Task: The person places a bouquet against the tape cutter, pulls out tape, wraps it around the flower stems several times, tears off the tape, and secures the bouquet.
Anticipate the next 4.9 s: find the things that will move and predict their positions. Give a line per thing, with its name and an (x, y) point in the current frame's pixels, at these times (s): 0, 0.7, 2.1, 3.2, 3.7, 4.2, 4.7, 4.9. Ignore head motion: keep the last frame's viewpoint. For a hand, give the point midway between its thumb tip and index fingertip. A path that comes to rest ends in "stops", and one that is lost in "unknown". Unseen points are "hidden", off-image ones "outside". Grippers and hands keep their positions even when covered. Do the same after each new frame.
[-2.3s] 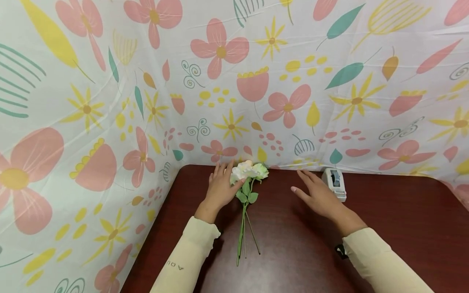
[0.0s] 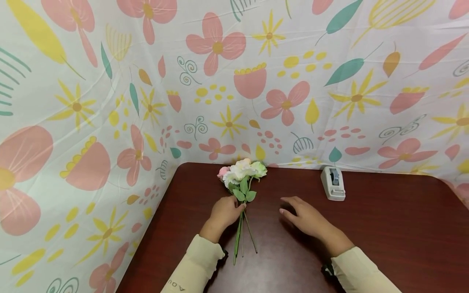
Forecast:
left hand: (249, 209) (251, 210) (253, 210) (259, 201) (261, 198) (261, 200) (266, 196) (266, 195)
right hand: (288, 205) (286, 208) (274, 205) (262, 207) (262, 208) (265, 211) (266, 209) (266, 207)

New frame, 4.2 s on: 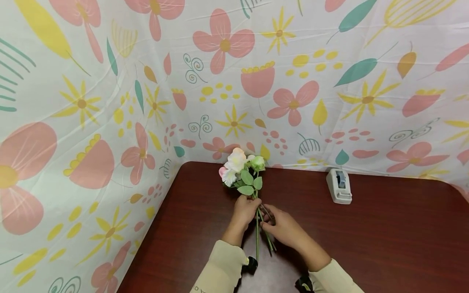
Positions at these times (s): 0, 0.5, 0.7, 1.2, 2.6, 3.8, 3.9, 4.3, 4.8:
bouquet of artificial flowers: (249, 187) (250, 186) (250, 184) (250, 181) (253, 175) (249, 170) stops
left hand: (266, 202) (271, 198) (271, 197) (272, 194) (276, 194) (275, 188) (275, 188) (276, 187) (279, 189)
right hand: (269, 213) (270, 211) (270, 209) (272, 207) (270, 213) (273, 211) (274, 210) (275, 205) (278, 204)

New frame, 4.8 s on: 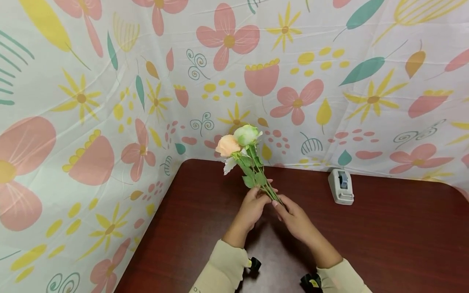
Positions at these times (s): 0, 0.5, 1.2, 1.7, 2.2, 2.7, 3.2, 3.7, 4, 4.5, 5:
bouquet of artificial flowers: (251, 168) (246, 171) (241, 174) (235, 178) (234, 179) (236, 179) (237, 180) (243, 176) (246, 174) (245, 179) (247, 184)
left hand: (281, 188) (275, 183) (267, 183) (259, 184) (257, 185) (265, 184) (271, 181) (277, 185) (281, 206) (291, 205) (292, 207)
right hand: (280, 204) (278, 206) (275, 210) (272, 213) (271, 211) (273, 213) (274, 207) (279, 202) (282, 201) (285, 205) (289, 212)

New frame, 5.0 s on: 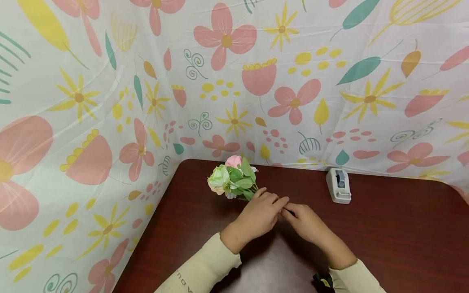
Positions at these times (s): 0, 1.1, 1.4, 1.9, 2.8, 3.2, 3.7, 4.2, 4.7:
bouquet of artificial flowers: (245, 184) (259, 204) (263, 206) (274, 204) (288, 202) (291, 201) (295, 201) (300, 198) (304, 197)
left hand: (290, 206) (300, 215) (304, 216) (313, 209) (329, 206) (330, 206) (336, 208) (342, 205) (345, 202)
right hand: (287, 212) (303, 216) (307, 216) (318, 209) (334, 206) (334, 205) (339, 208) (347, 205) (360, 191)

